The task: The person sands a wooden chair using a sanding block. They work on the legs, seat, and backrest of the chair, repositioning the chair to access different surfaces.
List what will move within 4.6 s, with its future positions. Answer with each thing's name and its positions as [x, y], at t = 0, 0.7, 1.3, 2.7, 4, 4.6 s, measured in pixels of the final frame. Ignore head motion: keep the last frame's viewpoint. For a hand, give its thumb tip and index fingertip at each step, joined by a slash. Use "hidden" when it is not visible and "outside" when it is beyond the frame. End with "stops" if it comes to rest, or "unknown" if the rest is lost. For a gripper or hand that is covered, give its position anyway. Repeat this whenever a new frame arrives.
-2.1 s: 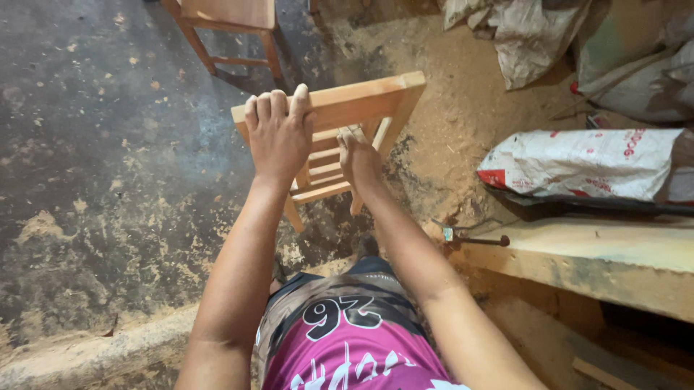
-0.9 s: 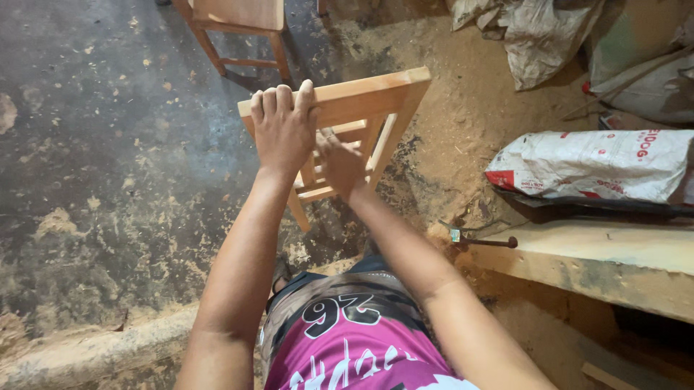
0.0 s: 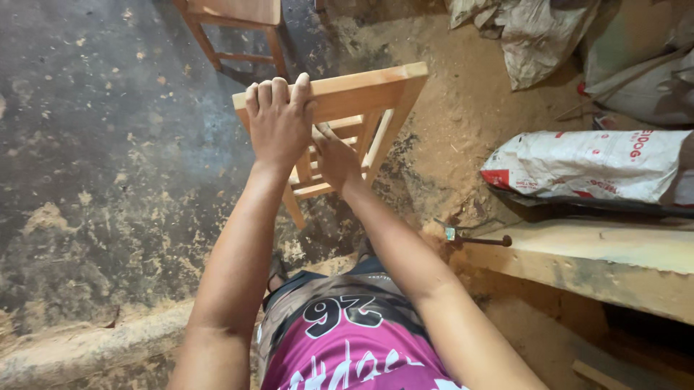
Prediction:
light wooden slat-back chair: [330, 132] [329, 128] [329, 131] [328, 128] [327, 137] [307, 142]
small sanding block: [320, 129] [320, 124] [318, 126] [318, 120] [339, 163] hidden
left hand: [312, 102]/[303, 74] [311, 98]/[302, 70] [311, 95]/[302, 67] [309, 92]/[298, 64] [305, 112]/[300, 87] [311, 175]/[303, 148]
right hand: [319, 145]/[311, 131] [321, 147]/[311, 128] [311, 134]/[311, 136] [317, 139]/[312, 125] [346, 173]/[337, 162] [349, 182]/[346, 178]

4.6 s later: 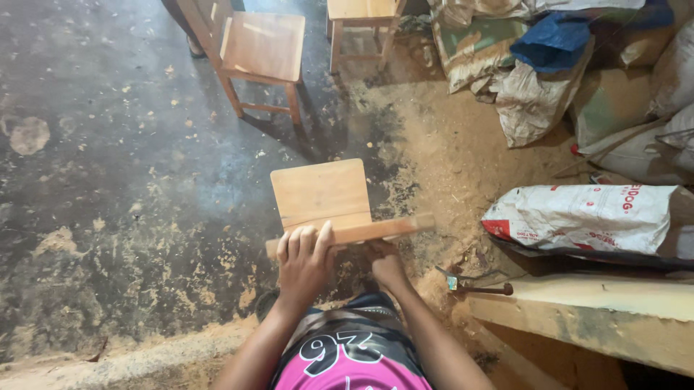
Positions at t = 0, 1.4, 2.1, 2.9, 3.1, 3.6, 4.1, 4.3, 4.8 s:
light wooden slat-back chair: [331, 217] [331, 218] [344, 205] [354, 190] [353, 194] [344, 196] [346, 196] [347, 196] [348, 201]
small sanding block: hidden hidden [359, 210] [364, 190] [365, 191] [364, 191] [354, 190] stops
left hand: [333, 247]/[327, 222] [358, 293]/[351, 276] [359, 220]/[358, 210] [362, 196]/[361, 188] [366, 200]/[365, 190] [363, 201]/[364, 190] [359, 200]/[358, 184] [357, 196]/[355, 185] [360, 201]/[359, 184]
right hand: [365, 247]/[362, 242] [384, 191]/[398, 192] [385, 138]/[403, 145] [369, 131]/[380, 135] [369, 134]/[377, 138] [370, 133]/[380, 134] [367, 128]/[384, 128] stops

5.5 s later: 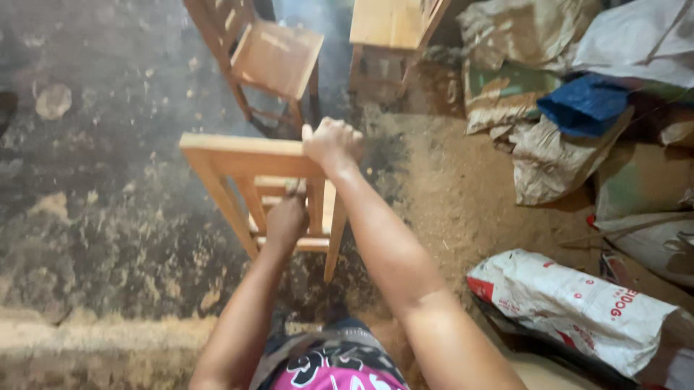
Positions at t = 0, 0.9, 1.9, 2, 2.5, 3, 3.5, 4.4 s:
light wooden slat-back chair: [275, 195] [265, 209] [262, 192] [266, 193] [266, 194] [271, 206] [278, 212] [273, 219]
small sanding block: [295, 188] [296, 192] [300, 237] [288, 248] [294, 206] [299, 210] [306, 212] [302, 215]
left hand: [300, 207]/[302, 191] [299, 205]/[303, 194] [296, 247]/[302, 230] [284, 261]/[289, 241] [293, 220]/[294, 213] [301, 223]/[303, 213] [309, 222]/[311, 210] [307, 224]/[309, 218]
right hand: [307, 128]/[327, 133] [303, 131]/[331, 133] [308, 118]/[332, 120] [309, 116]/[331, 121] [313, 122]/[335, 124] [303, 124]/[329, 127] [308, 123]/[333, 124] [309, 132]/[336, 132]

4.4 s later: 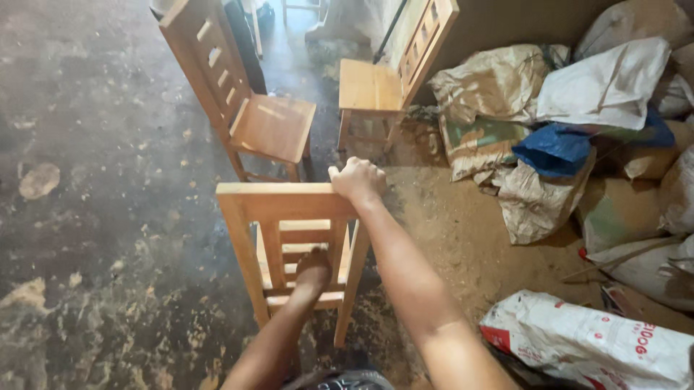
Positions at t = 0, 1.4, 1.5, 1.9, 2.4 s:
light wooden slat-back chair: [300, 249] [300, 243] [301, 239] stops
left hand: [324, 259]/[325, 253] [321, 263]/[323, 262] [321, 267]/[322, 267] [322, 264]/[323, 263] [321, 262]/[322, 260]

